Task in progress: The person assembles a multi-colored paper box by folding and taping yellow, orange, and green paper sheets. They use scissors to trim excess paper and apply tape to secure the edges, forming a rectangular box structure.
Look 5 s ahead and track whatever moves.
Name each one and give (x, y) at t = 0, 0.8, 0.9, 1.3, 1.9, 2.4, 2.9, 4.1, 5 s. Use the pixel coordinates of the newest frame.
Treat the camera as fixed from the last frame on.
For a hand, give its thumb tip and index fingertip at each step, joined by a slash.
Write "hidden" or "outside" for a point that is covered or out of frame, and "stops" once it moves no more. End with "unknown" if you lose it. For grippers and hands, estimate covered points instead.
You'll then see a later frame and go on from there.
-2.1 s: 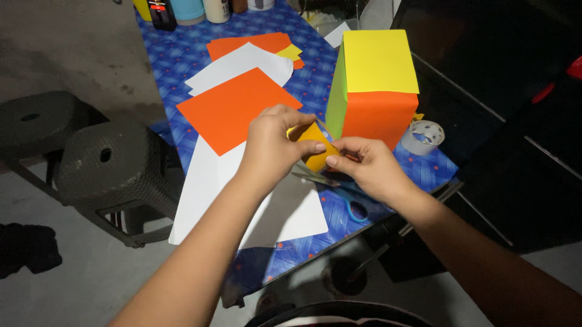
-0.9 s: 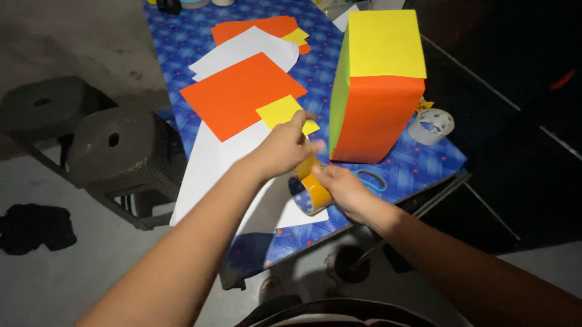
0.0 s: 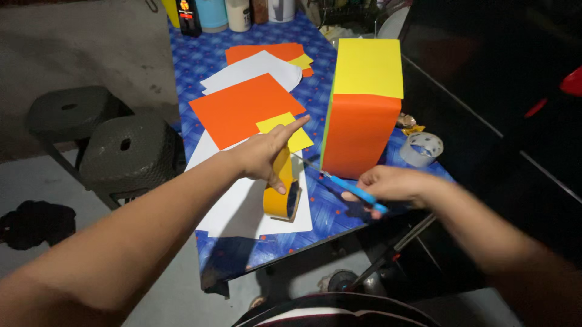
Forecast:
yellow tape roll: (282, 199) (282, 199) (282, 198) (282, 197) (284, 196) (271, 168) (261, 186) stops
blue-handled scissors: (346, 186) (329, 172) (328, 169) (328, 168) (332, 175) (321, 182) stops
small piece of yellow tape: hidden hidden hidden hidden hidden hidden (294, 138) (293, 76) (334, 51)
left hand: (279, 196)/(305, 117) (282, 198)/(317, 121) (282, 198)/(318, 120) (281, 194)/(319, 118) (283, 198)/(299, 112) (269, 172)/(273, 110) (281, 120)/(268, 94) (290, 64)/outside (323, 46)/(300, 12)
right hand: (345, 199)/(362, 205) (334, 190)/(364, 184) (332, 189)/(362, 183) (333, 187)/(360, 181) (338, 202)/(363, 192) (329, 199)/(346, 192) (305, 129)/(305, 122) (305, 67)/(305, 64) (341, 41)/(357, 23)

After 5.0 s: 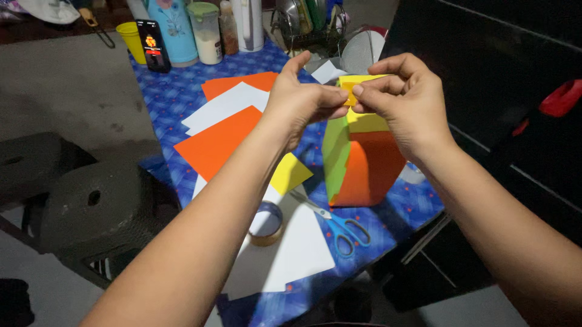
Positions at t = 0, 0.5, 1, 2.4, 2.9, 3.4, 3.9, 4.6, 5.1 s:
small piece of yellow tape: (350, 94) (377, 73) (385, 65) (386, 83) (385, 84) (391, 82) hidden hidden hidden
left hand: (341, 92)/(306, 57) (364, 70)/(368, 72) (367, 62)/(331, 35) (385, 81)/(383, 72) (384, 82)/(381, 79) (386, 77)/(386, 69) (380, 83)/(374, 82) (381, 89)/(372, 86) (372, 87)/(362, 86)
right hand: (361, 87)/(373, 69) (396, 77)/(392, 67) (403, 70)/(396, 59) (386, 78)/(383, 78) (387, 85)/(383, 84) (391, 78)/(387, 85) (386, 88)/(383, 88) (389, 83)/(390, 81) (388, 84)/(387, 84)

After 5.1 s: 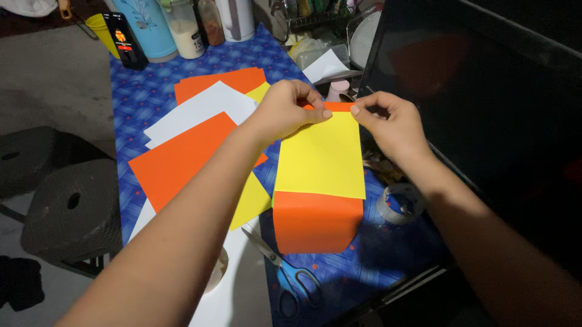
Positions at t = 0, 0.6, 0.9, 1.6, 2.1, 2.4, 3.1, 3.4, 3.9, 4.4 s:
yellow tape roll: (216, 271) (216, 271) (216, 271) (216, 271) (203, 274) (201, 270) (198, 306) (174, 323) outside outside
blue-handled scissors: (283, 266) (283, 266) (283, 266) (283, 266) (283, 266) (283, 266) (283, 266) (283, 266) (290, 259) (255, 294)
orange, green and yellow paper box: (319, 179) (322, 179) (325, 179) (311, 192) stops
left hand: (328, 116)/(318, 114) (326, 112)/(322, 104) (321, 101)/(322, 94) (193, 199)/(197, 194) (220, 295)/(217, 243) (218, 272)/(213, 237) (212, 227)/(206, 227) (221, 279)/(213, 232) (216, 276)/(213, 229) (214, 280)/(219, 233)
right hand: (353, 110)/(354, 108) (349, 110)/(350, 101) (347, 111)/(348, 102) (277, 188)/(273, 181) (245, 291)/(246, 283) (221, 278)/(225, 269) (224, 258)/(229, 261) (248, 262)/(244, 269) (309, 284)/(317, 278) (251, 325)/(300, 306)

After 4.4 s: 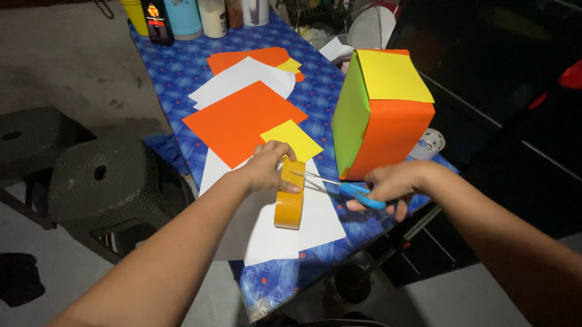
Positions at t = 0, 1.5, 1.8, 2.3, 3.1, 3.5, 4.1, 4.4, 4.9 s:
yellow tape roll: (288, 209) (260, 183) stops
blue-handled scissors: (346, 189) (329, 184) (328, 194) stops
small piece of yellow tape: hidden (296, 157) (330, 117) (354, 84) (385, 55) (379, 71) (377, 58) (378, 45) (363, 41)
left hand: (296, 196)/(293, 161) (308, 165)/(298, 146) (321, 98)/(323, 120) (349, 60)/(343, 77) (379, 44)/(379, 53) (365, 66)/(371, 74) (366, 55)/(343, 38) (378, 38)/(341, 8) (363, 29)/(343, 6)
right hand: (350, 208)/(374, 205) (330, 185)/(332, 187) (347, 108)/(344, 102) (371, 87)/(363, 72) (395, 51)/(390, 52) (396, 71)/(397, 60) (392, 71)/(380, 54) (389, 41)/(382, 41) (370, 33)/(368, 32)

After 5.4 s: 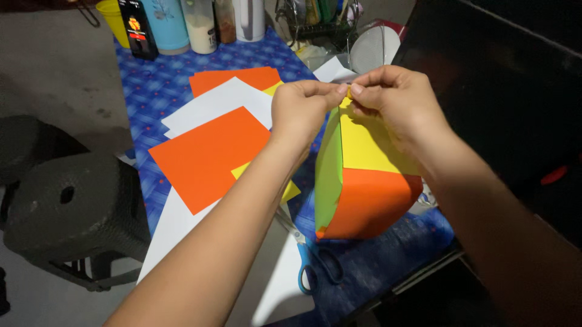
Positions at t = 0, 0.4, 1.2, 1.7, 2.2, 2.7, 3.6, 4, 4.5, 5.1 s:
orange, green and yellow paper box: (366, 166) (368, 165) (366, 165) (366, 166) (366, 166) (368, 163) (369, 169) (366, 168) (365, 169) (336, 168)
small piece of yellow tape: (349, 93) (333, 92) hidden hidden hidden hidden hidden hidden hidden hidden
left hand: (343, 89)/(341, 90) (329, 88)/(329, 97) (341, 97)/(336, 104) (341, 98)/(334, 108) (341, 102)/(332, 111) (341, 95)/(335, 100) (351, 104)/(347, 94) (371, 115)/(374, 91) (379, 115)/(361, 87) (339, 138)/(312, 130)
right hand: (355, 85)/(353, 84) (352, 94)/(352, 90) (351, 95)/(354, 95) (349, 99)/(352, 102) (349, 101)/(354, 97) (418, 104)/(409, 107) (401, 111)/(401, 119) (387, 107)/(397, 102) (394, 104)/(398, 100) (379, 148)/(361, 138)

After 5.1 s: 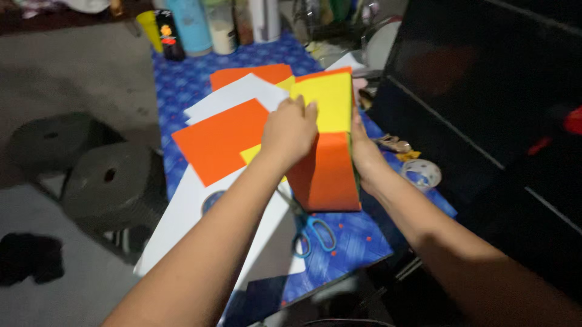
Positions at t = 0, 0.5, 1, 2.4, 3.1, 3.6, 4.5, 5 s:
orange, green and yellow paper box: (323, 141) (301, 149) (332, 161) (335, 164) (333, 163) (337, 166) (347, 138) (322, 166)
small yellow paper sheet: (257, 159) (257, 159) (257, 159) (270, 151) (270, 148) (268, 142) (287, 115) (276, 136)
left hand: (316, 108)/(298, 106) (282, 120)/(293, 132) (277, 146)/(298, 156) (278, 166)/(245, 160) (274, 164)/(265, 166) (272, 154)/(265, 158) (271, 115)/(268, 122) (251, 126)/(257, 137)
right hand: (358, 120)/(347, 114) (363, 166)/(341, 180) (404, 146)/(378, 159) (384, 165)/(378, 173) (378, 167)/(371, 175) (389, 162)/(375, 167) (376, 122)/(401, 107) (368, 163)/(356, 167)

